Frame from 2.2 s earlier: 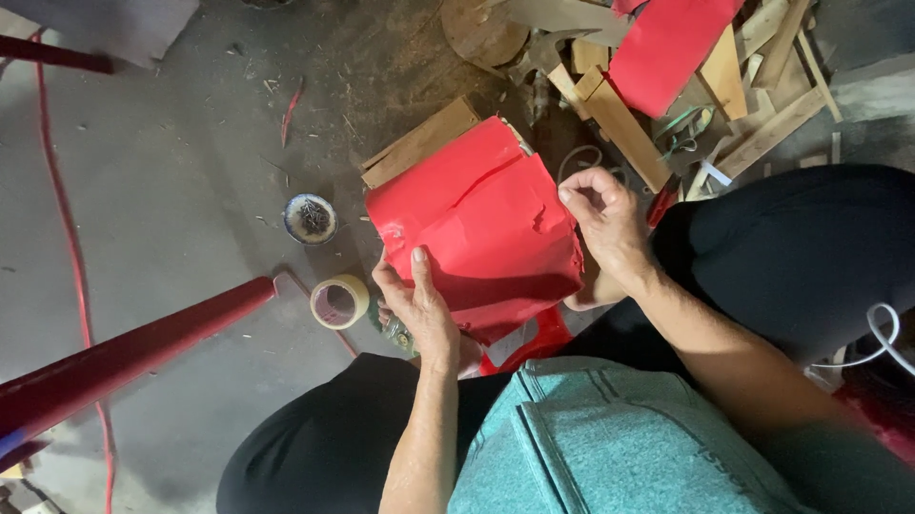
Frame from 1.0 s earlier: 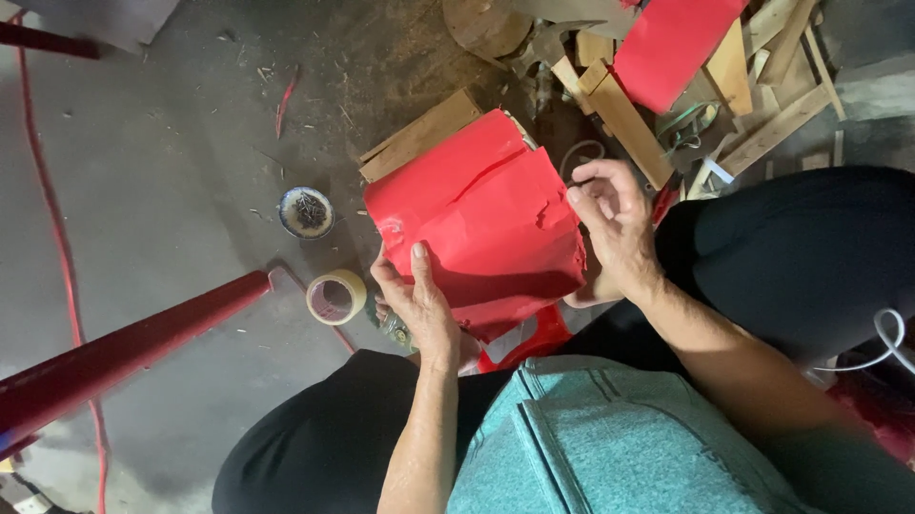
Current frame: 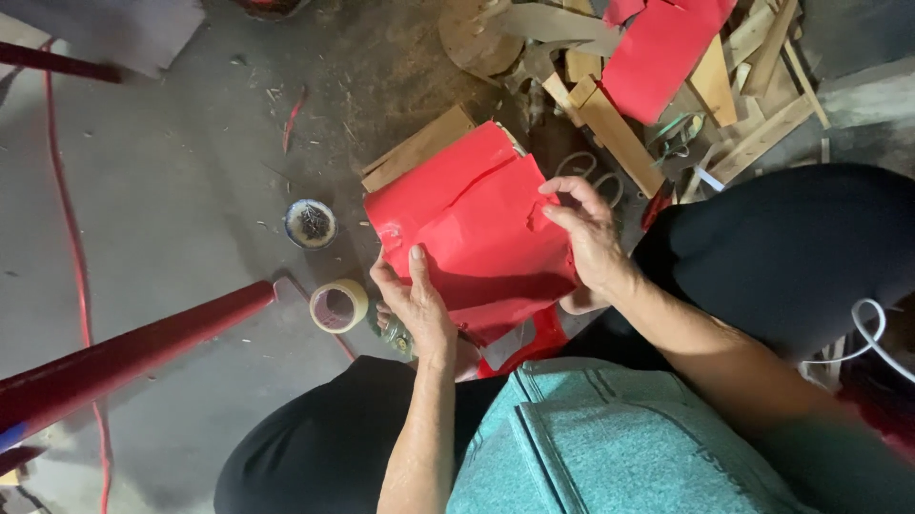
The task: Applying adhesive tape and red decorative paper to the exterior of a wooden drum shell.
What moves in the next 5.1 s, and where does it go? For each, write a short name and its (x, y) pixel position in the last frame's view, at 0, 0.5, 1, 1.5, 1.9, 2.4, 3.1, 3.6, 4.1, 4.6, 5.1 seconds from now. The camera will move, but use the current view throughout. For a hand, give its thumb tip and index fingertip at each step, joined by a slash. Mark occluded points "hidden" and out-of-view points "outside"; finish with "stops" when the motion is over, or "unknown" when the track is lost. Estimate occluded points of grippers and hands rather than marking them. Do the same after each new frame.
wooden drum shell wrapped in red paper: (475, 231) (474, 231) (468, 233) (465, 236) (463, 236) (464, 229) (457, 232) (454, 238) stops
left hand: (423, 244)/(397, 239) (418, 248)/(396, 245) (416, 260)/(401, 258) (392, 260)/(392, 251) (379, 239)/(382, 236) (363, 219)/(374, 221) (402, 221)/(364, 221) (410, 231)/(370, 232) (385, 247)/(393, 249) (390, 256)/(401, 257) (389, 256)/(399, 255)
right hand: (542, 207)/(540, 189) (509, 156)/(523, 149) (489, 185)/(510, 127) (491, 168)/(504, 131) (491, 172)/(522, 125) (470, 187)/(495, 149) (472, 168)/(522, 109) (445, 236)/(446, 188) (452, 252)/(458, 194) (463, 259)/(467, 204) (483, 227)/(478, 174)

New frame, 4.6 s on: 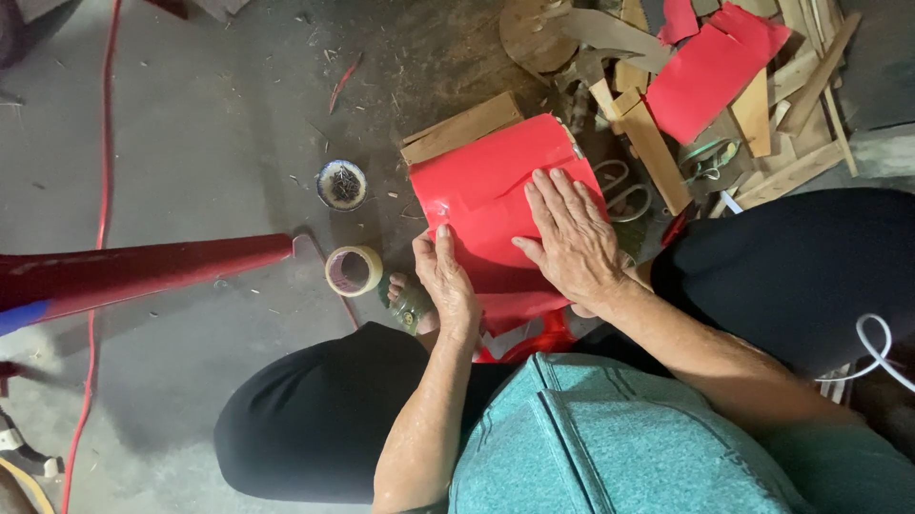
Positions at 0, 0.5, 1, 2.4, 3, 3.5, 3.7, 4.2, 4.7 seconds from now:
wooden drum shell wrapped in red paper: (508, 221) (506, 220) (506, 220) (496, 183) (494, 172) (495, 169) (493, 164) (493, 154) (491, 148)
left hand: (440, 225)/(447, 231) (440, 225)/(447, 228) (440, 224)/(449, 228) (430, 205)/(435, 203) (423, 185)/(430, 180) (405, 138)/(411, 154) (402, 128)/(409, 145) (395, 101)/(406, 129) (392, 73)/(407, 116)
right hand: (512, 239)/(528, 185) (536, 212)/(542, 159) (548, 189)/(542, 167) (568, 137)/(566, 158) (552, 101)/(550, 103) (569, 61)/(562, 65) (538, 123)/(550, 103) (542, 130)/(548, 108) (536, 123)/(559, 138)

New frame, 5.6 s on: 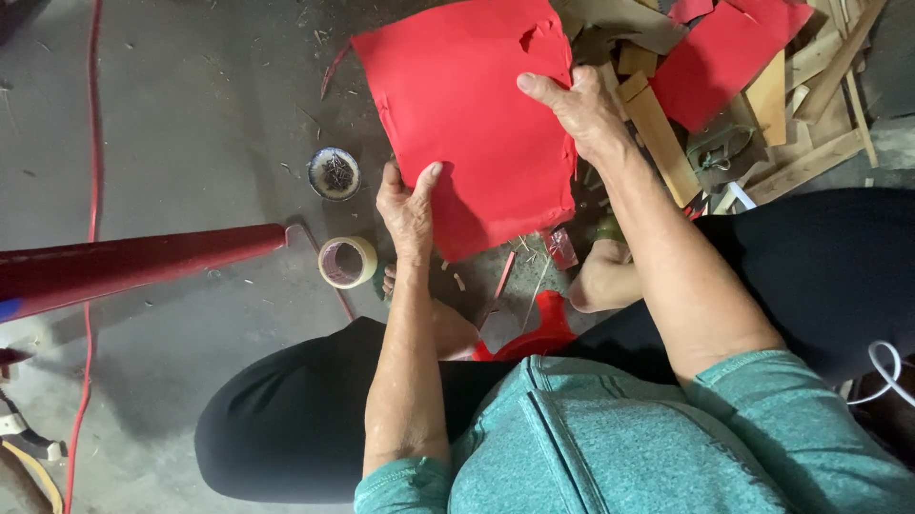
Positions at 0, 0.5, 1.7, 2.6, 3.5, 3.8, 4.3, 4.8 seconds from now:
wooden drum shell wrapped in red paper: (472, 126) (465, 107) (461, 101) (447, 127) (450, 121) (449, 118) (452, 129) (449, 120)
left hand: (438, 169)/(422, 165) (419, 136)/(405, 140) (379, 60)/(381, 87) (397, 161)/(384, 156) (401, 151)/(388, 148) (400, 148)/(384, 141) (389, 148)/(382, 135) (389, 158)/(384, 143)
right hand: (524, 82)/(549, 102) (511, 86)/(536, 100) (502, 38)/(504, 45) (490, 60)/(503, 79) (522, 110)/(524, 80) (500, 123)/(504, 104) (499, 117)/(502, 98) (498, 124)/(504, 110)

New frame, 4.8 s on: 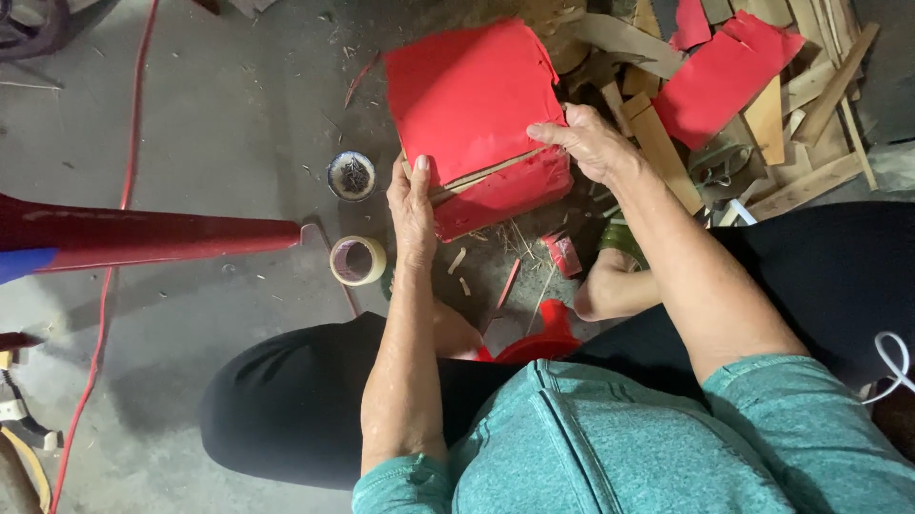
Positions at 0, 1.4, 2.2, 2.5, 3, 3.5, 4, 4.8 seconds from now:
left hand: (419, 158)/(413, 146) (430, 168)/(422, 159) (430, 170)/(432, 162) (430, 170)/(433, 163) (425, 171)/(429, 160) (418, 172)/(428, 160) (407, 174)/(426, 159) (408, 147)/(422, 168)
right hand: (524, 133)/(529, 121) (524, 128)/(535, 117) (544, 124)/(536, 108) stops

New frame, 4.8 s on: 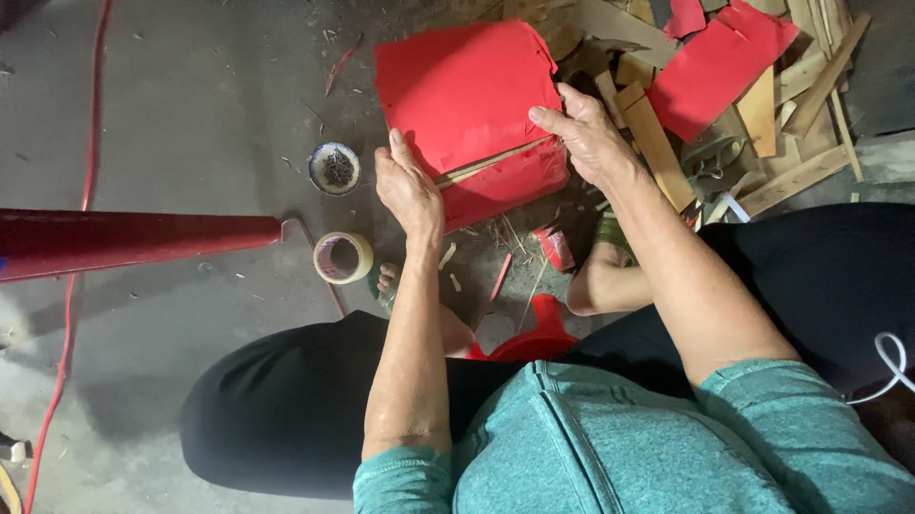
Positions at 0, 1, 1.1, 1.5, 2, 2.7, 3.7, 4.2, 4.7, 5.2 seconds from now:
left hand: (394, 136)/(410, 159) (412, 193)/(409, 167) (412, 191)/(408, 167) (411, 186)/(408, 166) (415, 184)/(407, 164) (437, 211)/(407, 158) (420, 170)/(418, 165) stops
right hand: (534, 118)/(529, 88) (534, 118)/(525, 96) (530, 117)/(525, 95) (521, 112)/(531, 59) (466, 158)/(456, 140) (467, 143)/(462, 145) (470, 158)/(464, 151) (539, 89)/(563, 83) (513, 106)/(525, 110) (519, 96)/(532, 96)

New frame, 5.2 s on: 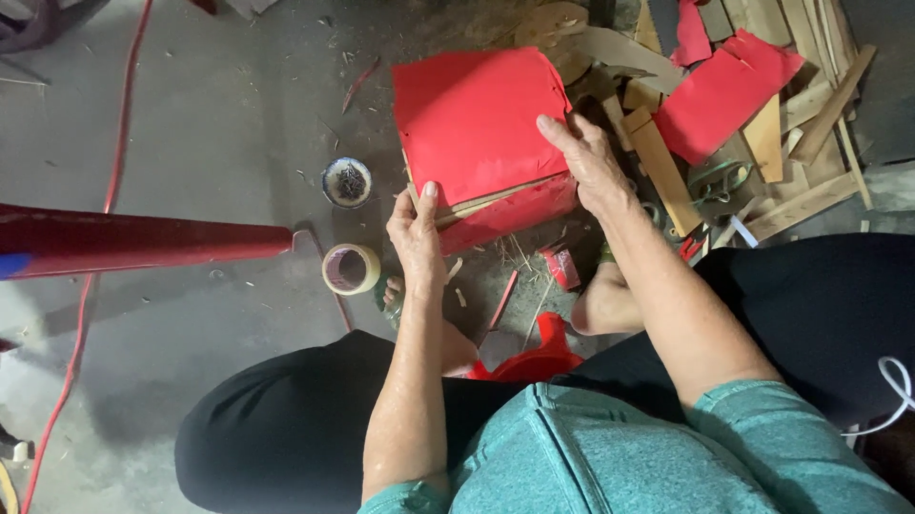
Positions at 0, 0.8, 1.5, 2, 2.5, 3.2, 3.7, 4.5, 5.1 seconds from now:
wooden drum shell wrapped in red paper: (483, 146) (491, 154) (490, 161) (491, 164) (480, 118) (498, 154) (500, 165) (506, 205) (502, 207)
left hand: (429, 188)/(429, 188) (438, 203)/(436, 200) (451, 236)/(440, 224) (429, 176)/(423, 174) (428, 176)/(413, 151) (453, 222)/(442, 202) (459, 214)/(425, 184) (471, 242)/(452, 225) (434, 188)/(426, 194)
right hand: (525, 121)/(538, 121) (543, 118)/(547, 120) (537, 128)/(548, 126) (536, 137)/(553, 129) (546, 135)/(549, 109) (546, 121)/(554, 113) (538, 126)/(551, 126) (545, 126)/(560, 110) (547, 130)/(555, 118)

